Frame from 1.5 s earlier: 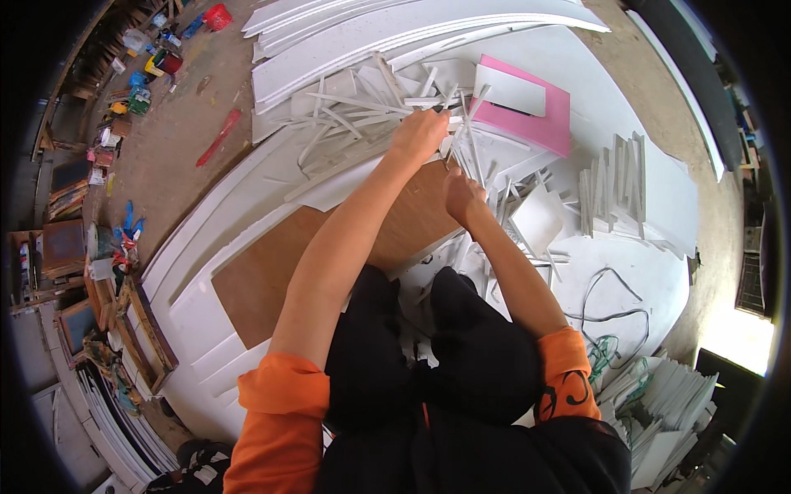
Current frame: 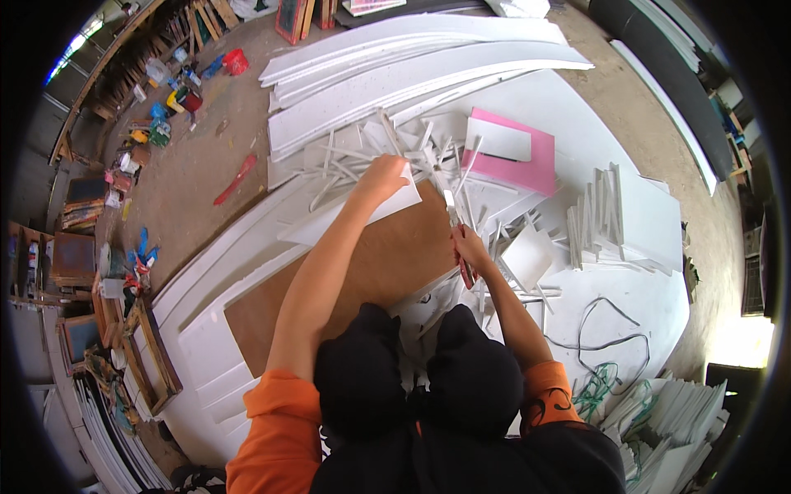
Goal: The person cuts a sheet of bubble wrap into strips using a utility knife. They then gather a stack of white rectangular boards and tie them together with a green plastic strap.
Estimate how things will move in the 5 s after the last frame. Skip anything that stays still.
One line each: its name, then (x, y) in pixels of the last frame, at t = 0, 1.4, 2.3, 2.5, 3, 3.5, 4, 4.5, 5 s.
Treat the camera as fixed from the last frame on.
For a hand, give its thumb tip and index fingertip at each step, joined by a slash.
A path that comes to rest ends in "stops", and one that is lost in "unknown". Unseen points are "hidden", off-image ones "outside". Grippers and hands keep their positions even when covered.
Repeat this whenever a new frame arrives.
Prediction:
white textured foam sheet: (346, 212) (439, 199) (425, 166) (426, 165) (439, 179) (439, 175) (444, 200) (440, 236) (464, 193)
red utility knife: (462, 253) (488, 203) (466, 189) (467, 188) (459, 174) (467, 181) (502, 170) (496, 168) (567, 201)
left hand: (407, 182)/(408, 167) (444, 163)/(434, 143) (416, 157)/(407, 145) (417, 157)/(408, 145) (434, 172)/(432, 161) (431, 170)/(428, 158) (446, 180)/(438, 166) (458, 198)/(445, 182) (389, 174)/(375, 159)
right hand: (455, 229)/(453, 237) (491, 175)/(494, 183) (465, 193)/(484, 194) (464, 194)/(483, 195) (459, 179)/(476, 189) (465, 185)/(481, 196) (490, 163)/(496, 178) (473, 178)/(484, 173) (570, 170)/(572, 187)

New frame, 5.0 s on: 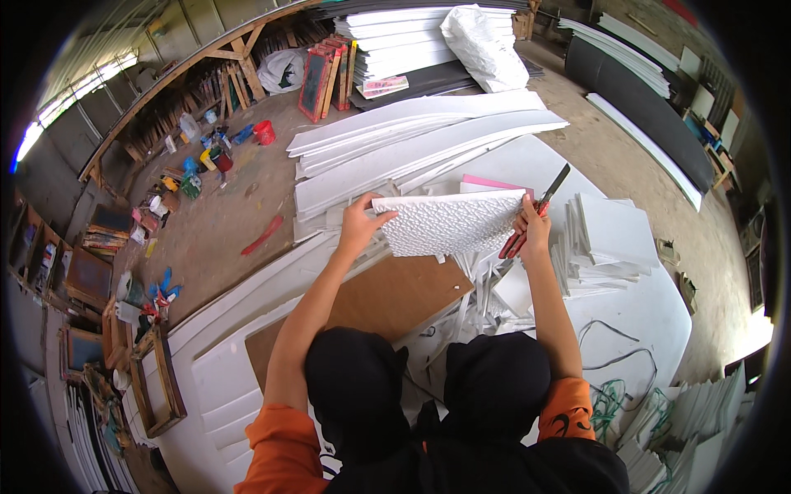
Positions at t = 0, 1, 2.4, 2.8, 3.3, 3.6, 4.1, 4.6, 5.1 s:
white textured foam sheet: (449, 224) (421, 240) (431, 245) (433, 247) (431, 251) (434, 252) stops
red utility knife: (529, 220) (488, 256) (478, 232) (472, 223) (479, 246) (492, 263) (484, 271) (483, 262) (479, 274)
left hand: (394, 213)/(384, 203) (444, 205)/(439, 193) (455, 210)/(449, 196) (456, 216)/(452, 205) (454, 216)/(450, 204) (459, 225)/(457, 213) (471, 220)/(464, 206) (471, 213)/(462, 208) (473, 221)/(466, 215)
right hand: (526, 196)/(530, 209) (481, 238)/(482, 246) (478, 232)/(488, 247) (473, 218)/(475, 239) (478, 229)/(478, 250) (487, 240)/(485, 257) (474, 238)/(473, 247) (478, 251)/(486, 252) (472, 253)/(477, 251)

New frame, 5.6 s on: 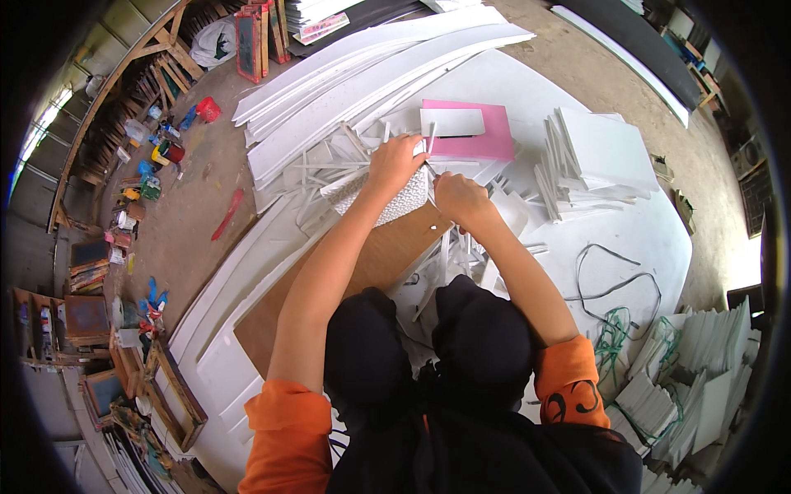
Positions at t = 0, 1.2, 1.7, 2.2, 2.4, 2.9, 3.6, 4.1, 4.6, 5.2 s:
white textured foam sheet: (395, 195) (397, 198) (397, 200) (393, 198) (397, 196) (395, 197) (393, 200) (363, 201) stops
red utility knife: (440, 183) (456, 219) (452, 219) (459, 225) (462, 229) (455, 227) (456, 229) (453, 228) (456, 229) (441, 224)
left hand: (430, 156)/(418, 144) (431, 170)/(420, 156) (433, 173)/(431, 155) (429, 170)/(425, 151) (429, 168)/(425, 150) (424, 164)/(420, 154) (427, 167)/(421, 153) (433, 174)/(430, 163) stops
right hand: (444, 199)/(450, 193) (449, 202)/(452, 206) (446, 204)/(449, 201) (450, 208)/(450, 210) (450, 209)/(452, 208) (441, 203)/(444, 202) (450, 214)/(450, 212) (441, 213)/(447, 209) (448, 210)/(453, 214) (440, 224)/(444, 214)

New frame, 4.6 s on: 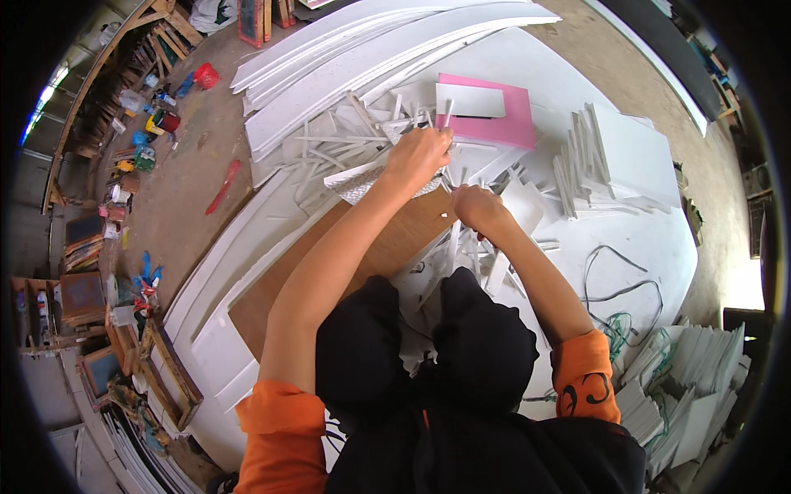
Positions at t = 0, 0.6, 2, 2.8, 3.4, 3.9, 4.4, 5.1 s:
white textured foam sheet: (366, 184) (365, 187) (369, 183) (387, 141) (378, 154) (400, 164) (364, 151) (361, 164)
red utility knife: (470, 222) (452, 212) (448, 204) (483, 158) (490, 114) (507, 141) (516, 168) (472, 173)
left hand: (448, 157)/(442, 143) (449, 161)/(446, 147) (448, 155)/(444, 143) (384, 101)/(372, 76) (339, 132)/(322, 109) (361, 136)/(349, 111) (299, 129)/(291, 121) (287, 171)/(302, 171)
right hand: (464, 201)/(468, 204) (451, 212)/(456, 201) (442, 207)/(453, 208) (484, 133)/(468, 149) (468, 92)/(481, 104) (496, 110)/(502, 119) (497, 135)/(505, 141) (480, 184)/(477, 168)

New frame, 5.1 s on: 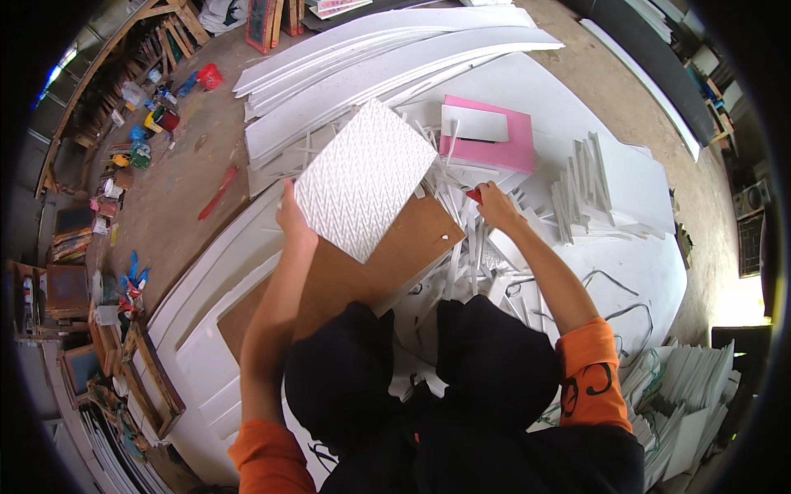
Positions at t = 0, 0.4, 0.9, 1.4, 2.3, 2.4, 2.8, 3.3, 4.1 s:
white textured foam sheet: (365, 179) (380, 191) (529, 95) (695, 205) (643, 188) stops
red utility knife: (475, 195) (455, 193) (465, 197) stops
left hand: (289, 181)/(303, 182) (312, 209)/(328, 205) (470, 56)/(464, 72) (658, 221)/(669, 199) (550, 185)/(553, 159) (484, 175)/(485, 150) (357, 231)/(358, 220) (442, 236)/(446, 235) (284, 250)/(283, 260)
right hand: (481, 207)/(479, 191) (457, 188)/(462, 176) (589, 118)/(554, 117) (697, 232)/(693, 224) (648, 236)/(658, 236) (647, 259)/(650, 256) (563, 342)/(563, 335) (487, 260)/(483, 257) outside

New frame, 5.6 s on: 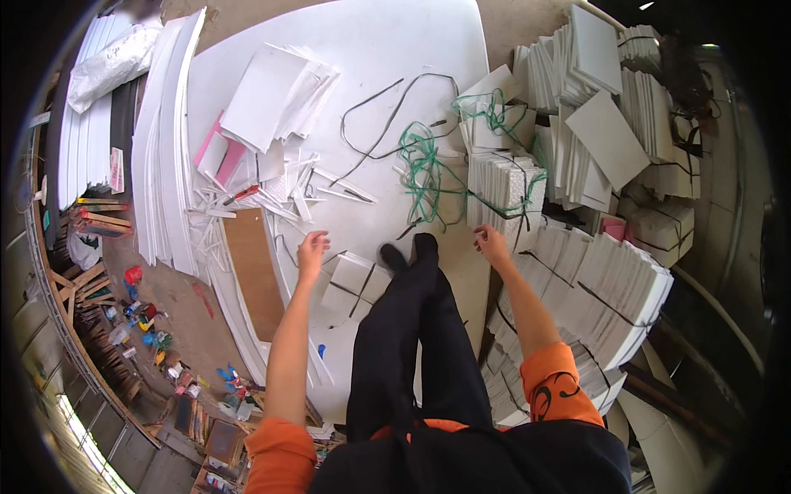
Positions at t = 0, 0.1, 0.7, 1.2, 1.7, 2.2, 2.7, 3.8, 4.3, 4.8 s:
green plastic strap: (426, 175) (426, 175) (421, 173) (388, 131) (382, 146) (406, 126) (393, 142) (371, 164) (364, 174) (365, 179)
left hand: (317, 241)/(321, 238) (330, 230)/(334, 228) (412, 174)/(408, 158) (324, 121)/(327, 119) (318, 140)/(322, 142) (345, 123)/(349, 128) (348, 149)/(345, 156) (332, 172)/(326, 175) (284, 214)/(284, 221) (335, 174)/(331, 175)
right hand: (482, 232)/(478, 228) (473, 234)/(470, 229) (428, 161)/(423, 154) (368, 81)/(366, 81) (406, 100)/(401, 95) (480, 90)/(486, 76) (390, 122)/(384, 123) (364, 143)/(359, 146) (493, 68)/(491, 65) (367, 150)/(366, 154)

